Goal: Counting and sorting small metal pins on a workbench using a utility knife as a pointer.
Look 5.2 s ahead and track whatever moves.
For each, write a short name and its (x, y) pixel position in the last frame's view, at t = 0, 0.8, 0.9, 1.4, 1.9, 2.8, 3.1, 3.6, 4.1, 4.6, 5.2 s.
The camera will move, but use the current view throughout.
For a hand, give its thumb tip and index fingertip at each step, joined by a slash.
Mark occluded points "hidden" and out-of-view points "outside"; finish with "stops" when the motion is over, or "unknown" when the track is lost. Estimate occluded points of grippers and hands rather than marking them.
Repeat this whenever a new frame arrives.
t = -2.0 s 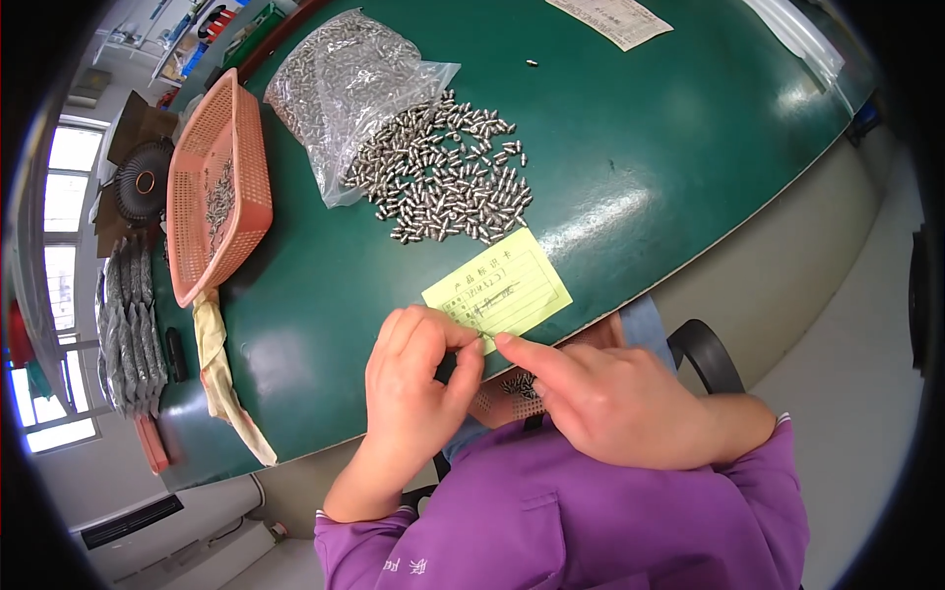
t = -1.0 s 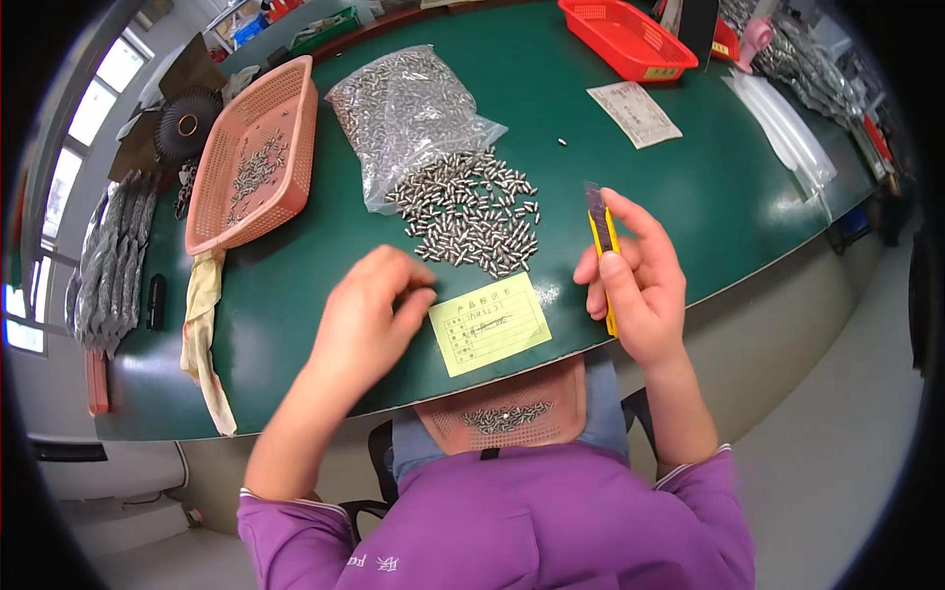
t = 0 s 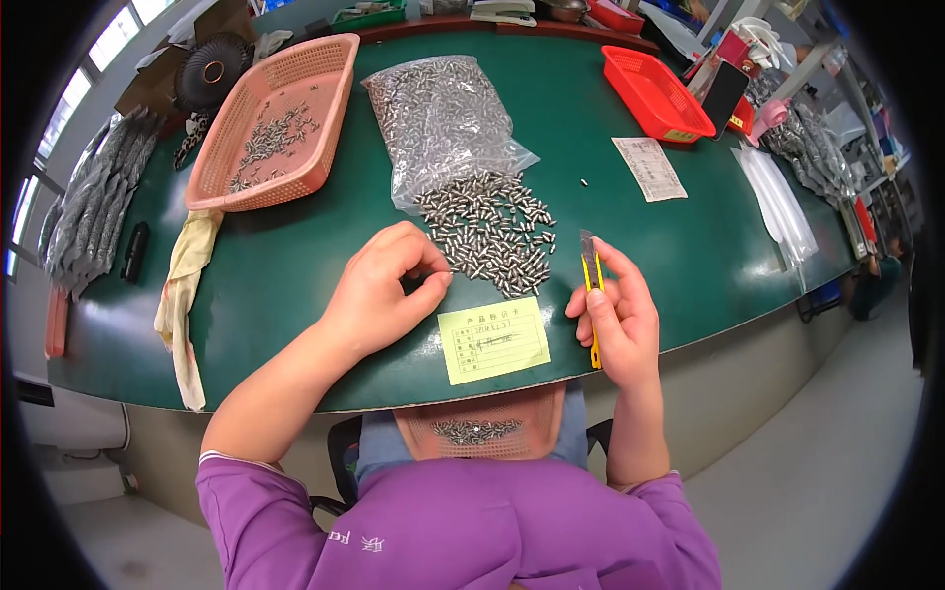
yellow utility knife: (594, 285) (574, 293) (573, 290) (569, 289) (571, 289) (590, 306) (516, 404) (494, 408) (547, 363) (598, 314) (569, 283)
small metal pin: (450, 271) (432, 266) (429, 266) (421, 278) (414, 277) (435, 325) (459, 375) (457, 374) (460, 375) hidden hidden
left hand: (440, 279)/(434, 273) (423, 273)/(416, 267) (420, 273)/(413, 268) (411, 281)/(405, 274) (404, 282)/(400, 275) (426, 326)/(423, 320) (448, 380)/(447, 377) (445, 381)/(442, 375) (450, 382)/(448, 376) (462, 400)/(471, 384) (455, 282)/(453, 276)
right hand: (587, 291)/(592, 241) (565, 295)/(573, 242) (561, 298)/(571, 244) (556, 302)/(570, 244) (556, 301)/(574, 239) (587, 336)/(586, 272) (523, 419)/(508, 371) (505, 430)/(493, 378) (502, 435)/(494, 381) (590, 339)/(591, 283) (573, 307)/(570, 258)

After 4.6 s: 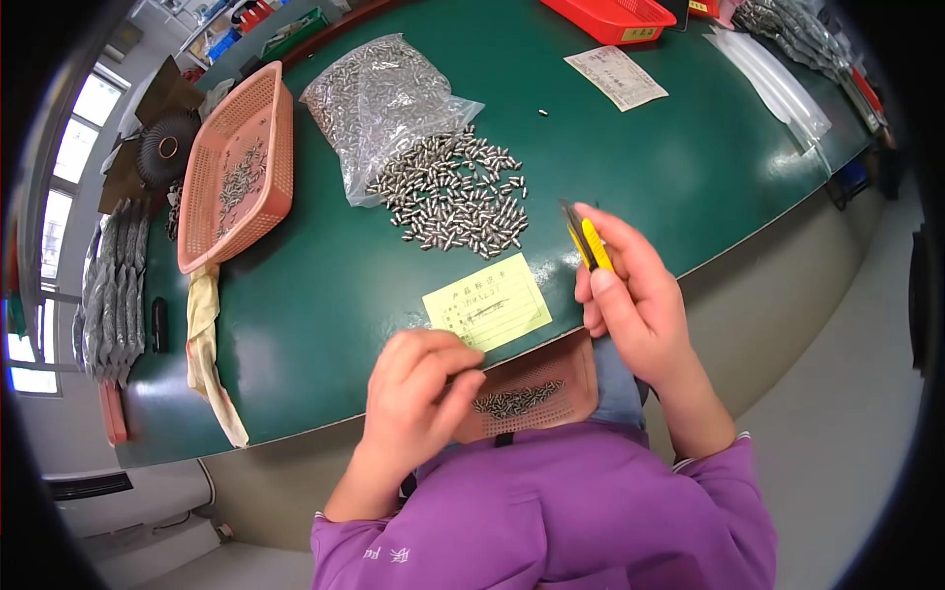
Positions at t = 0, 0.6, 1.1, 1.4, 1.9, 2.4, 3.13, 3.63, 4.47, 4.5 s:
yellow utility knife: (591, 248) (553, 221) (614, 288) (542, 341) (512, 371) (505, 370) (552, 352) (553, 352) hidden hidden
small metal pin: hidden hidden (465, 322) (480, 327) (473, 338) (474, 340) hidden hidden hidden hidden
left hand: (473, 374)/(473, 357) (439, 255)/(435, 250) (453, 332)/(455, 319) (468, 335)/(468, 326) (459, 346)/(455, 337) (461, 347)/(453, 344) (432, 267)/(429, 250) (448, 296)/(443, 291) (467, 339)/(459, 335) (467, 338)/(458, 335)
right hand: (589, 278)/(574, 215) (564, 247)/(547, 194) (610, 286)/(571, 241) (554, 368)/(533, 300) (523, 387)/(497, 341) (521, 387)/(487, 340) (551, 367)/(527, 312) (550, 367)/(526, 315) (525, 378)/(492, 333) (525, 379)/(492, 334)

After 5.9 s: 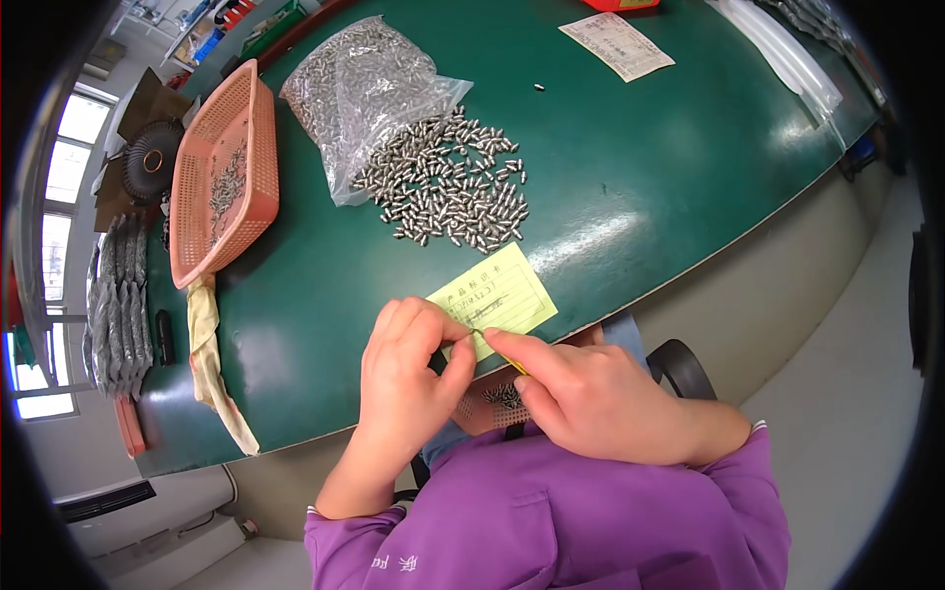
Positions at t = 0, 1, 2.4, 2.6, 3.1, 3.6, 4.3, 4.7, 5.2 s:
yellow utility knife: (515, 364) hidden (550, 358) (542, 361) (519, 368) (540, 366) (562, 363) (537, 361) (517, 366)
small metal pin: hidden hidden hidden hidden hidden hidden (344, 274) (471, 333) (474, 331)
left hand: (460, 341)/(453, 340) (460, 340)/(453, 340) (422, 255)/(414, 253) (453, 330)/(447, 326) (467, 344)/(458, 343) (480, 386)/(480, 371) (339, 283)/(331, 280) (461, 341)/(459, 332) (460, 341)/(457, 336)
right hand: (529, 383)/(495, 336) (528, 383)/(495, 339) (550, 373)/(522, 324) (544, 376)/(517, 326) (533, 387)/(496, 337) (542, 384)/(510, 332) (562, 379)/(532, 327) (542, 377)/(513, 329) (529, 383)/(494, 337)

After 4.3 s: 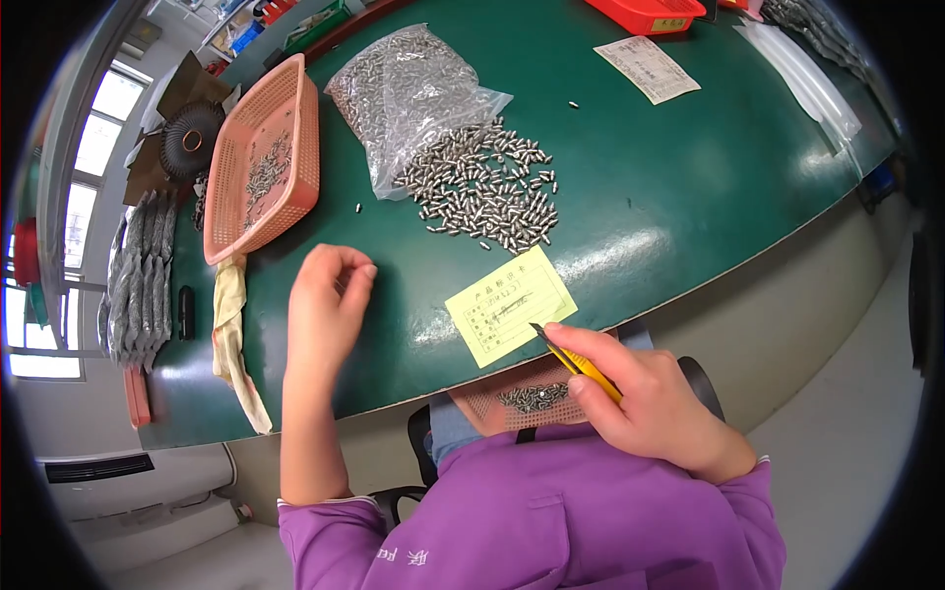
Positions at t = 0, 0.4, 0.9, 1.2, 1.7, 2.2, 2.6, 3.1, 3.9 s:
yellow utility knife: (579, 364) (554, 362) (535, 366) (534, 368) (606, 295) (610, 245) (610, 243) (572, 353) (531, 369)
small metal pin: (375, 267) (494, 332) (496, 330) (497, 333) hidden hidden hidden hidden hidden
small metal pin: (357, 208) (357, 208) (357, 208) (357, 208) (345, 213) (335, 217) (328, 220) (372, 251) (492, 332)
left hand: (369, 275)/(362, 271) (483, 339)/(482, 329) (483, 339)/(480, 334) (483, 340)/(481, 336) (468, 361)/(471, 341) (305, 228)/(299, 197) (324, 226)/(318, 226) (475, 340)/(469, 332) (480, 341)/(472, 342)
right hand: (577, 381)/(553, 328) (558, 378)/(534, 329) (545, 383)/(516, 336) (546, 385)/(521, 336) (603, 322)/(584, 252) (605, 255)/(590, 194) (607, 256)/(595, 194) (572, 373)/(542, 311) (542, 390)/(514, 336)

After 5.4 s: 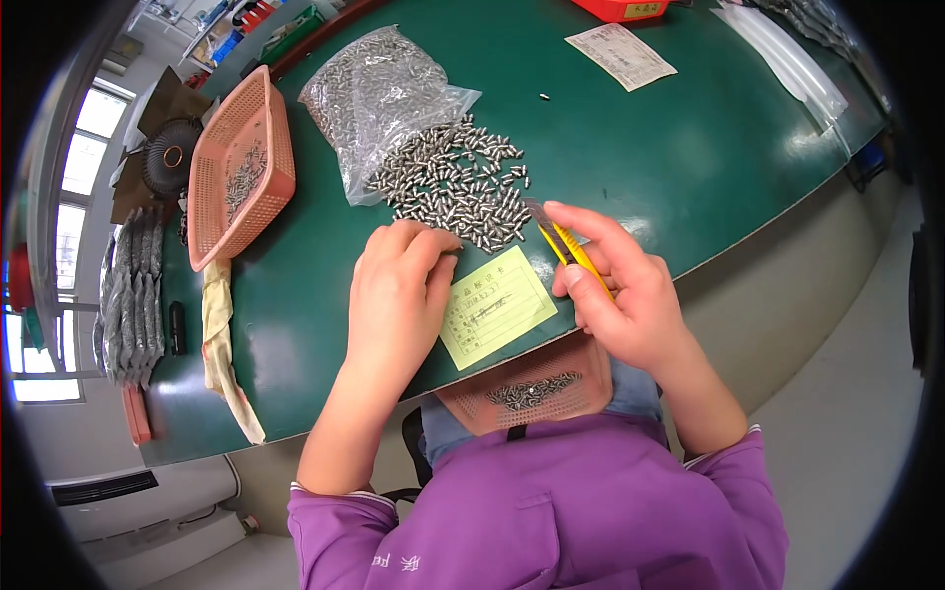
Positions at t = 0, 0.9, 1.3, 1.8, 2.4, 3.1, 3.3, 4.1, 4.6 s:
yellow utility knife: (570, 254) (525, 370) (548, 356) (578, 337) (573, 345) hidden hidden hidden (582, 345)
left hand: (443, 266)/(444, 253) (472, 345)/(466, 342) (473, 343)/(466, 343) (482, 338)/(483, 320) (461, 290)/(458, 284) (465, 335)/(461, 331) (466, 336)/(462, 332) (470, 345)/(464, 339) (479, 252)/(477, 242)
right hand: (569, 278)/(551, 220) (542, 387)/(507, 343) (543, 391)/(502, 344) (578, 355)/(557, 296) (573, 360)/(550, 305) (541, 384)/(508, 336) (535, 388)/(509, 336) (523, 387)/(511, 332) (580, 364)/(562, 306)

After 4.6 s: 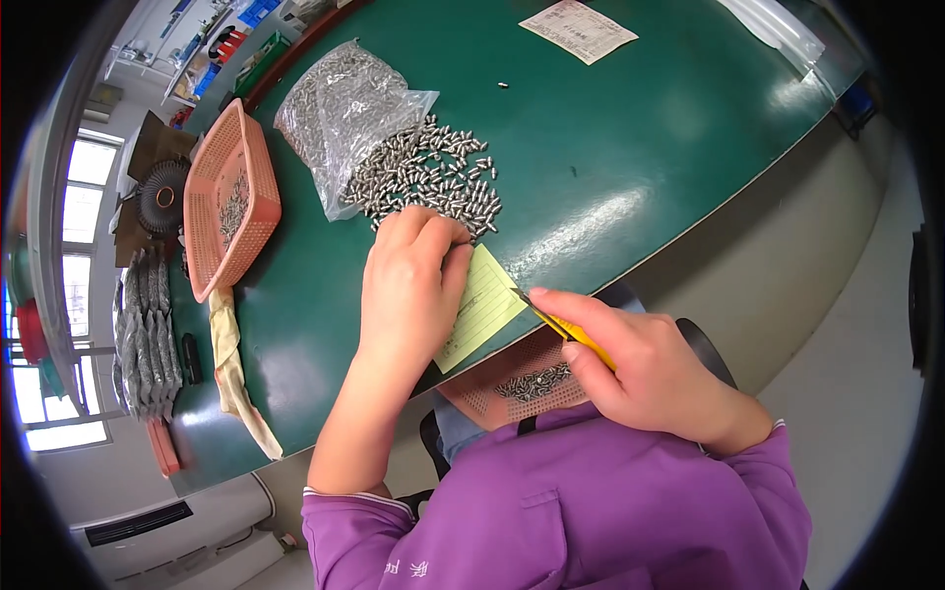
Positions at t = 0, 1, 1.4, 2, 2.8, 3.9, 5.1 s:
yellow utility knife: (567, 329) hidden hidden (564, 332) (547, 335) hidden (507, 332)
small metal pin: hidden hidden hidden hidden hidden (474, 321) (445, 327)
left hand: (458, 249)/(454, 239) (464, 329)/(455, 329) (467, 334)/(458, 332) (440, 248)/(435, 238) (446, 277)/(439, 273) (460, 333)/(452, 331) (441, 333)/(429, 329)
right hand: (570, 348)/(540, 292) (539, 368)/(494, 321) (544, 365)/(497, 322) (568, 349)/(536, 295) (553, 353)/(521, 303) (541, 367)/(493, 324) (525, 356)/(467, 340)

